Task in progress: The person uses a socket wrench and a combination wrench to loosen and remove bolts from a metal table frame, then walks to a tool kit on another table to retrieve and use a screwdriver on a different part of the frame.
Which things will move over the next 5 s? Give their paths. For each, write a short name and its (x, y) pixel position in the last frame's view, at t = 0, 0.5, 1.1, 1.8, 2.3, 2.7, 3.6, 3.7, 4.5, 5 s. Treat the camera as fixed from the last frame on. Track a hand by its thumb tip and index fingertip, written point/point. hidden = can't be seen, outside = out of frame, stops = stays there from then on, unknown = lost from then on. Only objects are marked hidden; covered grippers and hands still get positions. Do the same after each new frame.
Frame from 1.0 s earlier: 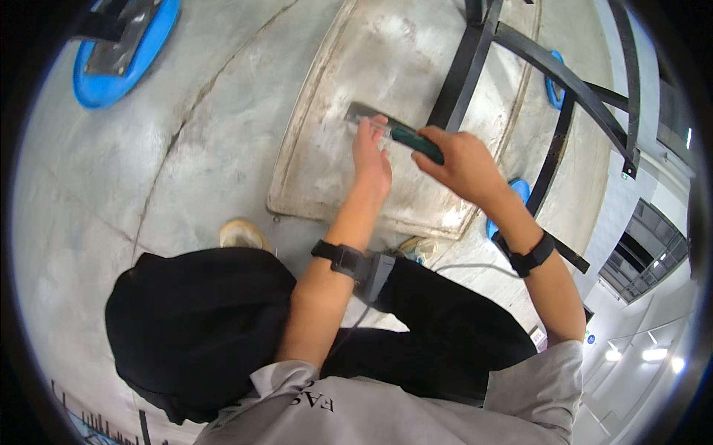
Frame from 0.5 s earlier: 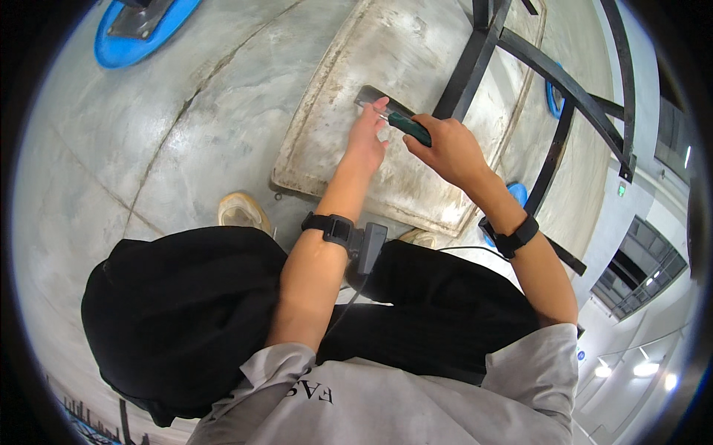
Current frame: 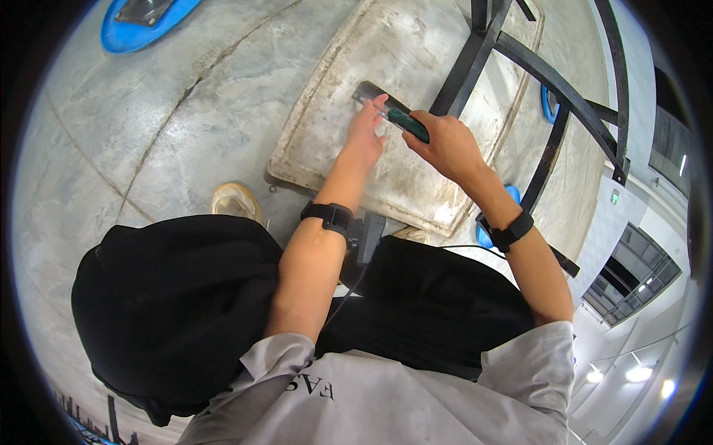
green-handled screwdriver: (398, 117) (392, 99) (393, 92) (395, 88) (397, 94) stops
left hand: (367, 100)/(386, 97) (364, 93)/(381, 94) (377, 78)/(412, 81) (377, 86)/(405, 91) (381, 86)/(416, 85) (384, 88)/(411, 93) (384, 87)/(414, 89) (387, 87)/(417, 90) (390, 86)/(413, 91) (386, 84)/(413, 82)
right hand: (407, 137)/(416, 126) (397, 107)/(415, 121) (403, 103)/(408, 90) (399, 95)/(406, 80) (401, 101)/(409, 88) (431, 296)/(409, 281) (419, 100)/(442, 90) (415, 100)/(435, 95) (417, 98)/(419, 85) (405, 104)/(407, 88)

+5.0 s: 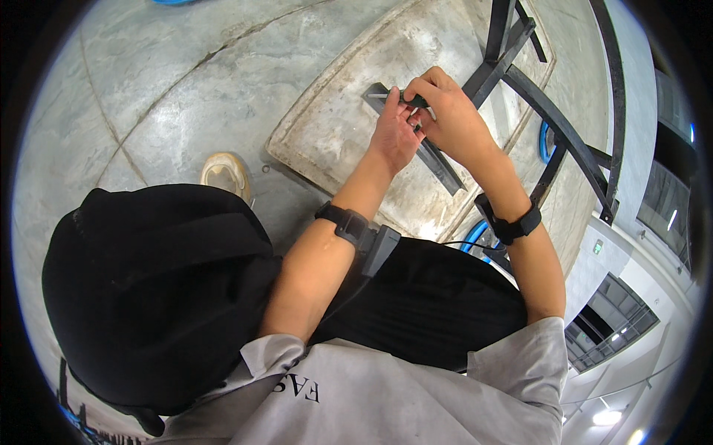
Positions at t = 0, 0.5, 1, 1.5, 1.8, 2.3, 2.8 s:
left hand: (397, 88)/(422, 91) (400, 92)/(426, 98) (398, 89)/(424, 95) (400, 91)/(424, 98) (400, 91)/(425, 99) (404, 97)/(421, 106) (402, 95)/(420, 105)
right hand: (412, 103)/(417, 89) (417, 103)/(426, 88) (422, 99)/(435, 87) (415, 111)/(426, 91) (422, 112)/(428, 92) (419, 107)/(426, 91) (420, 116)/(432, 104)

